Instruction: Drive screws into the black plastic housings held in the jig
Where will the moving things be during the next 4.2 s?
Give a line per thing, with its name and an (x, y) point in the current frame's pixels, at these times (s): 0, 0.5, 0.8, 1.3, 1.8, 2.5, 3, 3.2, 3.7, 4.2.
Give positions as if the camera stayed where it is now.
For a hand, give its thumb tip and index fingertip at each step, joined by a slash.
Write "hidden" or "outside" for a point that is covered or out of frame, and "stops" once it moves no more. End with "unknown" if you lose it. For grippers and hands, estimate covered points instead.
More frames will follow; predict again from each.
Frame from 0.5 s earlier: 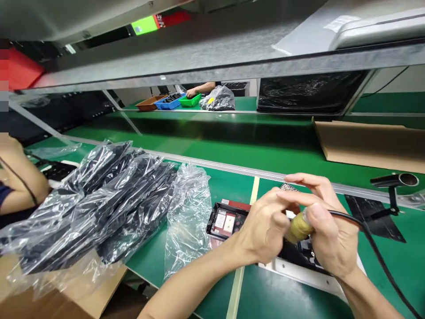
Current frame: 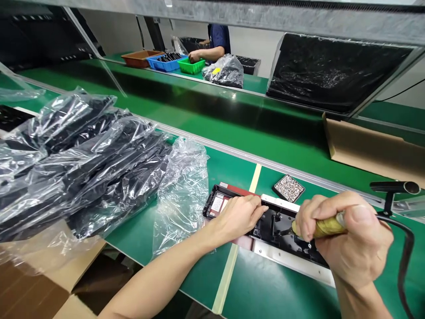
left hand: (266, 208)/(256, 215) (270, 214)/(259, 213) (269, 213)/(259, 213) (275, 216)/(260, 211) stops
right hand: (347, 204)/(326, 220) (360, 209)/(335, 229) (358, 210)/(334, 235) (359, 210)/(336, 235) (359, 215)/(335, 236) (354, 215)/(333, 236) (353, 214)/(332, 238) (356, 213)/(333, 238) (359, 215)/(332, 239) (358, 218)/(333, 240)

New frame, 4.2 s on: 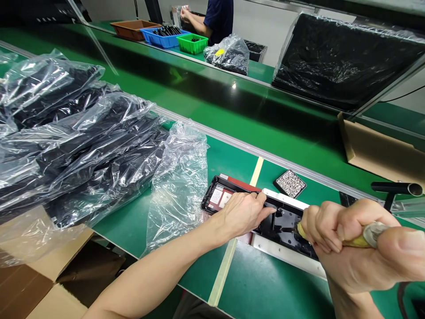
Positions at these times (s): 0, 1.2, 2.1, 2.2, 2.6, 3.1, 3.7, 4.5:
yellow-handled corded tool: (332, 234) (334, 231) (333, 232) (332, 233) (331, 233) (336, 233) (364, 221) (358, 220)
right hand: (391, 223)/(349, 243) (402, 220)/(357, 245) (391, 218)/(356, 244) (390, 220)/(357, 246) (398, 223)/(359, 249) (406, 230)/(365, 253) outside/(406, 226) outside/(408, 225)

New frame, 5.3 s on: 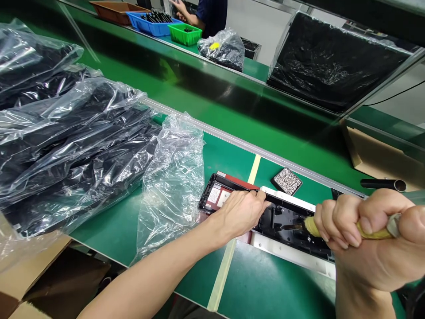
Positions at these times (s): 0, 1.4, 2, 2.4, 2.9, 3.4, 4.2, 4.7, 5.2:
yellow-handled corded tool: (341, 228) (344, 236) (354, 233) (354, 217) (344, 212) (355, 203) (331, 188) (316, 184) (326, 193)
left hand: (268, 203)/(258, 204) (268, 204)/(258, 203) (267, 204)/(257, 204) (266, 203)/(256, 204) (265, 203)/(256, 204) (261, 196)/(253, 206) unknown
right hand: (402, 203)/(374, 234) (408, 225)/(381, 254) outside/(398, 243) outside/(391, 217) (399, 181)/(368, 211) (378, 168)/(336, 204) (339, 164)/(331, 131) (318, 166)/(307, 143) (297, 174)/(309, 169)

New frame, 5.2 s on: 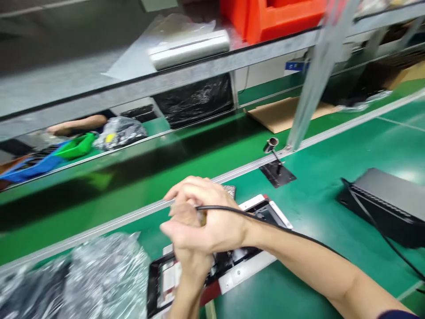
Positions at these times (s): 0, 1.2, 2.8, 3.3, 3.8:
left hand: (199, 199)/(208, 204) (185, 193)/(203, 213) (195, 190)/(205, 214) unknown
right hand: (166, 231)/(175, 216) (171, 228)/(160, 230) (176, 228)/(161, 228) (176, 224)/(161, 226) (175, 224)/(156, 226)

